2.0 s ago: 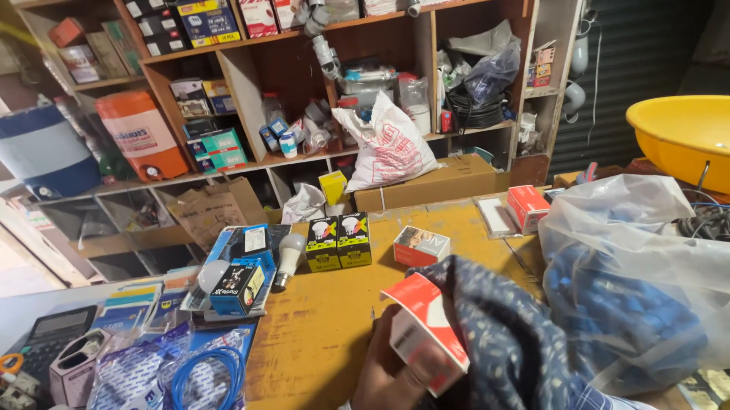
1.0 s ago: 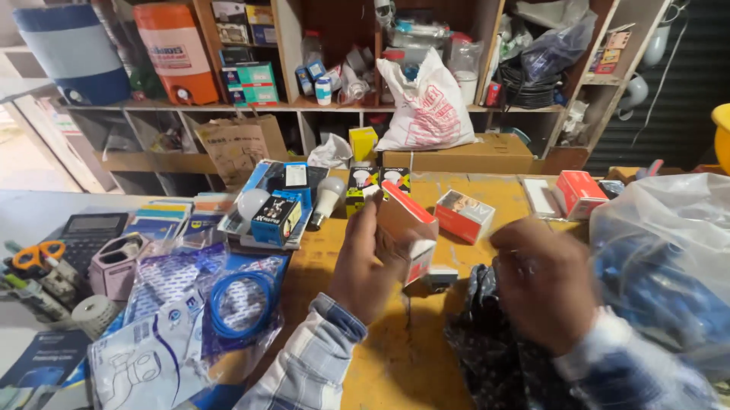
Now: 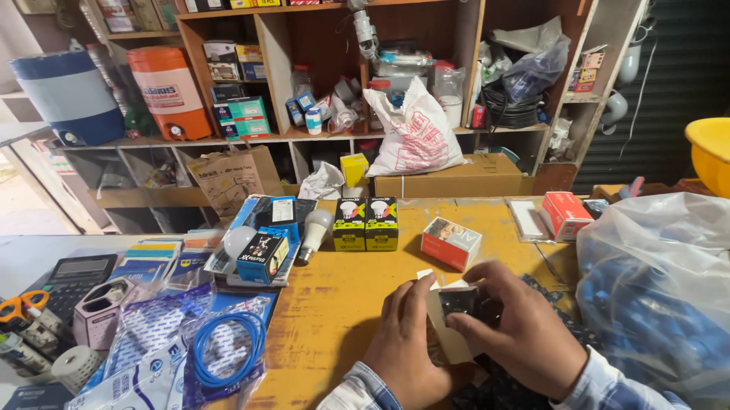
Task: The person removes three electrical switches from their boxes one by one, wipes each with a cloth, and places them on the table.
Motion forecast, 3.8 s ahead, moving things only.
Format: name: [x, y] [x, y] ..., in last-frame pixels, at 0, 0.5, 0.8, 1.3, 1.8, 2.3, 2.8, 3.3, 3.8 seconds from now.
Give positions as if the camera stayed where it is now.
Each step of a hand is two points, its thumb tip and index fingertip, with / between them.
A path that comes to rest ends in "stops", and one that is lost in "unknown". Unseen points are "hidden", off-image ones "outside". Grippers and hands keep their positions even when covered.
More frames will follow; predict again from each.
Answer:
red and white switch box: [452, 322] [442, 328] [444, 324] [458, 319] [436, 323] [436, 326] [436, 321] [638, 148] outside
dark-backed electrical switch: [460, 304] [445, 315] [451, 321] [440, 321] hidden hidden hidden hidden hidden
left hand: [474, 372]/[423, 274] [474, 392]/[426, 278] [459, 366]/[410, 264] [454, 359]/[428, 282] [449, 353]/[422, 285] [447, 352]/[425, 291] [438, 353]/[420, 312] [461, 385]/[484, 364] [477, 392]/[481, 395]
right hand: [448, 316]/[452, 276] [447, 337]/[438, 287] [450, 343]/[438, 299] [476, 302]/[477, 280] [446, 332]/[451, 321] [449, 334]/[449, 326] [443, 351]/[444, 323] [693, 171]/[677, 178] [645, 144]/[648, 142]

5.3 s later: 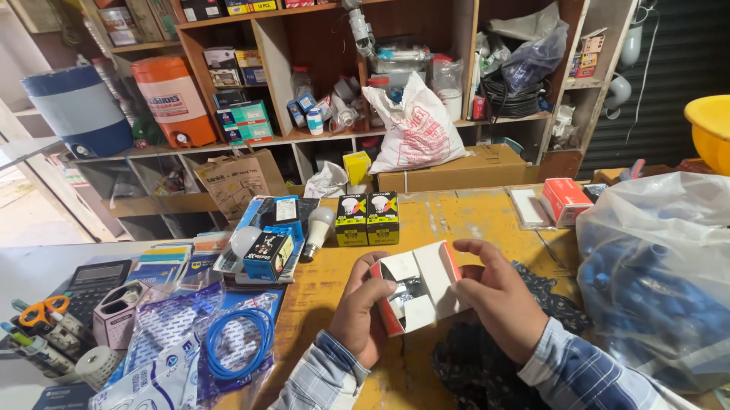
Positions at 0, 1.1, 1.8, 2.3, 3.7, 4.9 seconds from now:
red and white Air switch box: [417, 288] [392, 294] [422, 292] [366, 258] [379, 252] [359, 244]
white and grey electrical switch: hidden hidden hidden [407, 309] [411, 322] [422, 319]
white and grey electrical switch: hidden hidden hidden [433, 304] [439, 335] [439, 335]
left hand: [394, 284]/[387, 258] [377, 262]/[371, 266] [440, 322]/[410, 274] [386, 274]/[352, 241] [395, 279]/[388, 246] [431, 330]/[444, 308]
right hand: [456, 288]/[448, 252] [409, 336]/[409, 323] [435, 297]/[405, 303] [423, 314]/[418, 285] [485, 297]/[499, 287] [481, 357]/[483, 342]

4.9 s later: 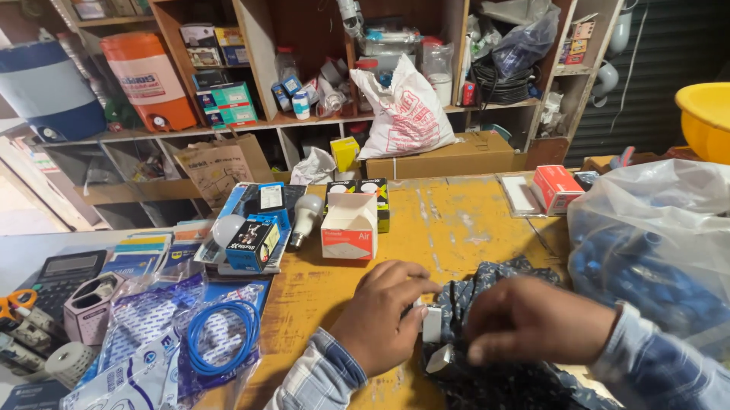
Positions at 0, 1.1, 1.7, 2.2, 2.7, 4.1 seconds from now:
dark blue patterned cloth: [508, 342] [508, 342] [497, 343] [481, 308] [479, 310] [464, 295]
white and grey electrical switch: [443, 360] [437, 291] [384, 277] hidden hidden [385, 277]
white and grey electrical switch: [415, 310] hidden hidden [350, 320] stops
left hand: [424, 321]/[438, 298] [410, 288]/[400, 270] [391, 263]/[392, 250] [395, 288]/[421, 277] [373, 266]/[428, 273] [342, 255]/[377, 251]
right hand: [475, 347]/[477, 332] [452, 293]/[448, 288] [518, 332]/[531, 323] [436, 356]/[439, 300] [441, 375]/[412, 323] [452, 356]/[423, 319]

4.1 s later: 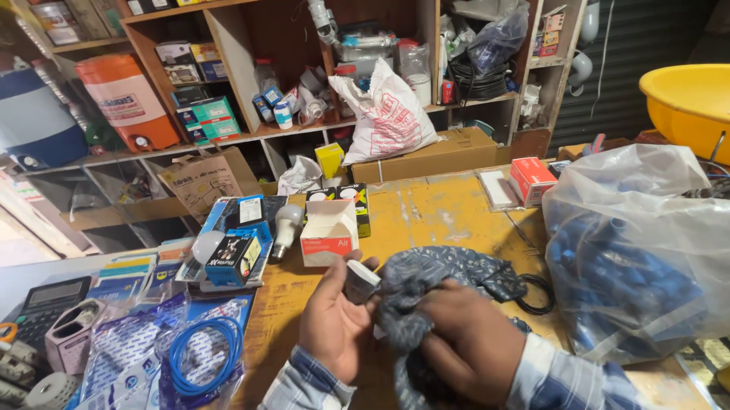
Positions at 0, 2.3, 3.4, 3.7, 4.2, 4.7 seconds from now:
dark blue patterned cloth: [433, 294] [435, 316] [435, 310] [444, 340] [450, 334] [447, 310]
white and grey electrical switch: [360, 281] hidden hidden [407, 303] [412, 294] [406, 296]
left hand: [322, 261]/[358, 255] [361, 280]/[406, 276] [371, 285]/[398, 296] [395, 286]/[396, 300] [421, 307]/[422, 270] [422, 312]/[414, 283]
right hand: [435, 355]/[406, 320] [423, 406]/[404, 385] [424, 344]/[416, 315] [437, 299]/[422, 294] [441, 297]/[431, 297] [438, 303]/[432, 291]

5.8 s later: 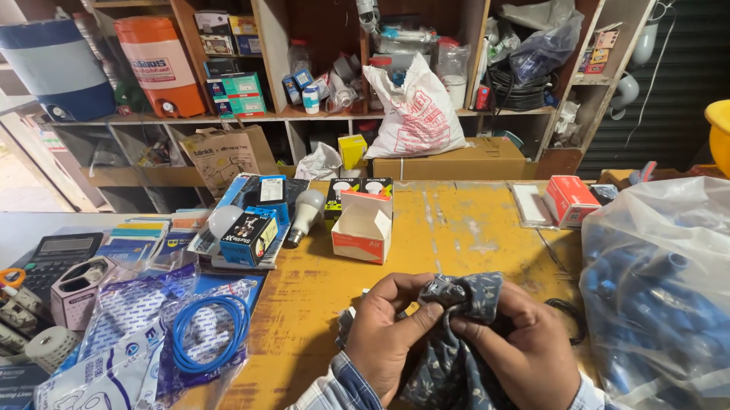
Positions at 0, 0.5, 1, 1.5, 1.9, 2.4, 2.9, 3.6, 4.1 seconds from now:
dark blue patterned cloth: [456, 336] [464, 337] [476, 339] [449, 338] [449, 337] [445, 332] [447, 340] [491, 347] [481, 345]
white and grey electrical switch: [432, 292] [434, 289] [432, 286] [436, 282] [430, 282] [427, 286] [423, 289] [455, 302] [438, 291]
left hand: [437, 308]/[434, 283] [437, 305]/[426, 289] [417, 291]/[426, 265] [425, 292]/[428, 274] [413, 287]/[430, 272] [410, 284]/[429, 275] [396, 274]/[420, 268] [437, 315]/[451, 270] [425, 305]/[420, 266]
right hand: [457, 324]/[454, 298] [474, 304]/[463, 295] [523, 264]/[482, 277] [459, 334]/[447, 311] [457, 331]/[446, 307] [459, 330]/[444, 303] [450, 341]/[451, 316] [507, 281]/[492, 284] [496, 284]/[481, 287]

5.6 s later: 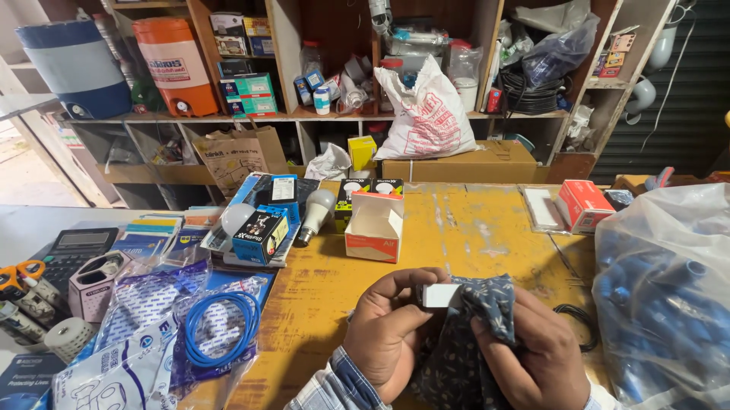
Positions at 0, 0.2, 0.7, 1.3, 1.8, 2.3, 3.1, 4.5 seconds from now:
white and grey electrical switch: [439, 296] [445, 292] [447, 291] [455, 300] [445, 293] [435, 284] [444, 292] [424, 283]
left hand: [430, 312]/[430, 281] [438, 311]/[444, 272] [448, 312]/[441, 270] [461, 334]/[461, 278] [448, 326]/[449, 272] [440, 310]/[437, 268] [431, 304]/[437, 279] [399, 280]/[421, 264]
right hand: [484, 329]/[474, 304] [480, 333]/[468, 306] [496, 313]/[481, 291] [496, 316]/[482, 295] [484, 325]/[472, 306] [475, 335]/[462, 321] [489, 322]/[475, 305] [491, 324]/[481, 308]

